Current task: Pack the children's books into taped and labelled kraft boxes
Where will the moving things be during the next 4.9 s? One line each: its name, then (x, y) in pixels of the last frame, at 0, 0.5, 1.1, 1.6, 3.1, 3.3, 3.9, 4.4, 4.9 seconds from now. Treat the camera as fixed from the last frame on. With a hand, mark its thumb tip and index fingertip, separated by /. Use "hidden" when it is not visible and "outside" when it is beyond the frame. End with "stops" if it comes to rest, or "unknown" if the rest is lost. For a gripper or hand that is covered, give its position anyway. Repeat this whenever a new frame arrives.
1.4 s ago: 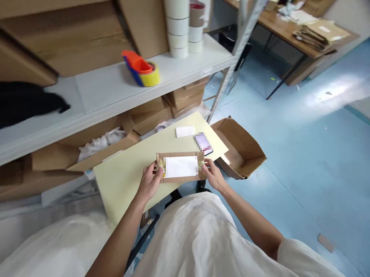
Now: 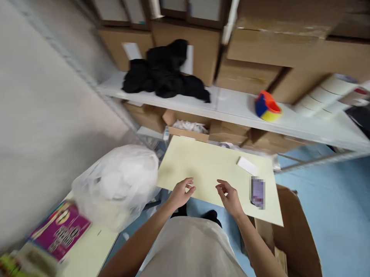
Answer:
small pink children's book: hidden outside outside outside outside (98, 251) (204, 193) (211, 179) (216, 177)
left hand: (196, 188)/(196, 180) (145, 209)/(144, 201) outside outside outside outside/(79, 276) (193, 206)/(193, 205) (199, 184)/(199, 184) (204, 178)/(208, 180)
right hand: (219, 187)/(217, 182) (170, 189)/(166, 189) (63, 264)/(56, 266) outside outside/(41, 255) (101, 229)/(111, 220) (217, 181)/(215, 176) (229, 169)/(224, 167) (221, 173)/(221, 161)

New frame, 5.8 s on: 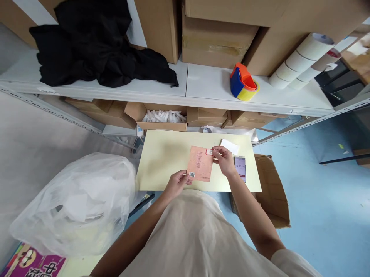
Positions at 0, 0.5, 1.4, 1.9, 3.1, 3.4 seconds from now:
small pink children's book: (200, 164) (201, 163) (197, 160) (192, 162) (168, 155) (158, 144)
left hand: (191, 174)/(191, 174) (190, 173)/(188, 173) (179, 166)/(187, 168) (184, 169)/(183, 165) (160, 163)/(160, 156) (149, 151)/(152, 146)
right hand: (213, 151)/(213, 150) (216, 150)/(214, 150) (205, 157)/(204, 152) (204, 166)/(199, 155) (173, 157)/(174, 154) (165, 147)/(163, 143)

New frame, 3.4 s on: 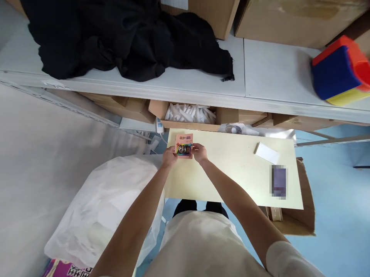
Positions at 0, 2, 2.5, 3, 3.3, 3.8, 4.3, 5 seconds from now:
orange and blue tape dispenser: (342, 72) (348, 76) (281, 167) (256, 171) stops
left hand: (175, 155)/(177, 148) (353, 82)/(336, 77) (280, 180)/(271, 165) (254, 181)/(251, 174) (253, 180)/(251, 175) (253, 180)/(249, 178) (230, 205)/(225, 197) (161, 258)/(160, 241)
right hand: (193, 150)/(190, 146) outside/(360, 81) (289, 183)/(290, 170) (264, 183)/(264, 174) (262, 182)/(264, 173) (262, 182)/(266, 173) (252, 188)/(249, 179) (177, 223)/(175, 218)

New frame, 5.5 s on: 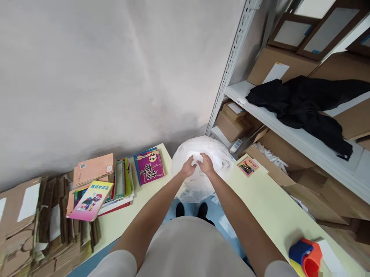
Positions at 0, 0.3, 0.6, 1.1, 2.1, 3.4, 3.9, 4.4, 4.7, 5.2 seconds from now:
small pink children's book: (248, 166) (248, 166) (248, 166) (248, 166) (248, 166) (250, 166) (262, 200) (264, 221) stops
white foam wrapping sheet: (197, 159) (197, 164) (202, 171) (229, 183) (250, 205) stops
left hand: (196, 165)/(194, 157) (196, 163)/(194, 161) (201, 177)/(202, 176) (211, 185)/(209, 156) (242, 180)/(243, 179) unknown
right hand: (199, 161)/(199, 155) (197, 169)/(196, 170) (204, 176)/(208, 170) (249, 196)/(253, 194) (273, 238)/(270, 228) (252, 175)/(252, 171) (270, 208)/(269, 208) (271, 236)/(270, 231) (272, 240)/(276, 236) (269, 232)/(270, 231)

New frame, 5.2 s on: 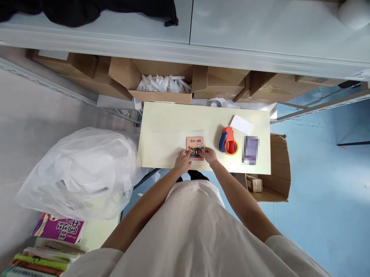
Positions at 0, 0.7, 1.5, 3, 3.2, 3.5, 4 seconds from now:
small pink children's book: (195, 148) (198, 148) (190, 147) (183, 144) (183, 144) (181, 140) (160, 118)
white foam wrapping sheet: (179, 148) (193, 148) (187, 146) (183, 142) (182, 142) (180, 138) (159, 115)
left hand: (190, 161)/(192, 152) (200, 151)/(202, 150) (186, 157)/(186, 148) (177, 146)/(177, 149) (177, 151)/(175, 150) (177, 153)/(174, 149) (156, 128)/(156, 127)
right hand: (201, 153)/(202, 150) (197, 156)/(199, 153) (192, 155)/(191, 150) (187, 155)/(191, 148) (187, 156)/(192, 149) (183, 154)/(187, 146) (164, 132)/(166, 125)

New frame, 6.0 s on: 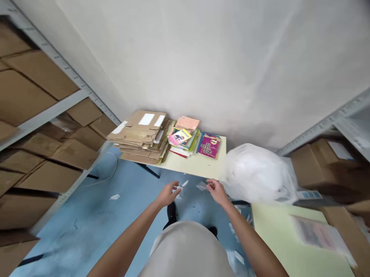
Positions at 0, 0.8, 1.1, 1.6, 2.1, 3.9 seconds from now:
flattened kraft box with white labels: (142, 125) (142, 125) (140, 126) (134, 132) (148, 148) outside
left hand: (181, 189)/(181, 184) (143, 154)/(140, 145) (138, 146)/(137, 144) (119, 141)/(118, 139) (122, 145)/(127, 141) (350, 264)/(343, 254)
right hand: (208, 186)/(206, 183) (147, 145)/(145, 138) (144, 141)/(143, 138) (130, 154)/(129, 148) (175, 157)/(189, 148) outside

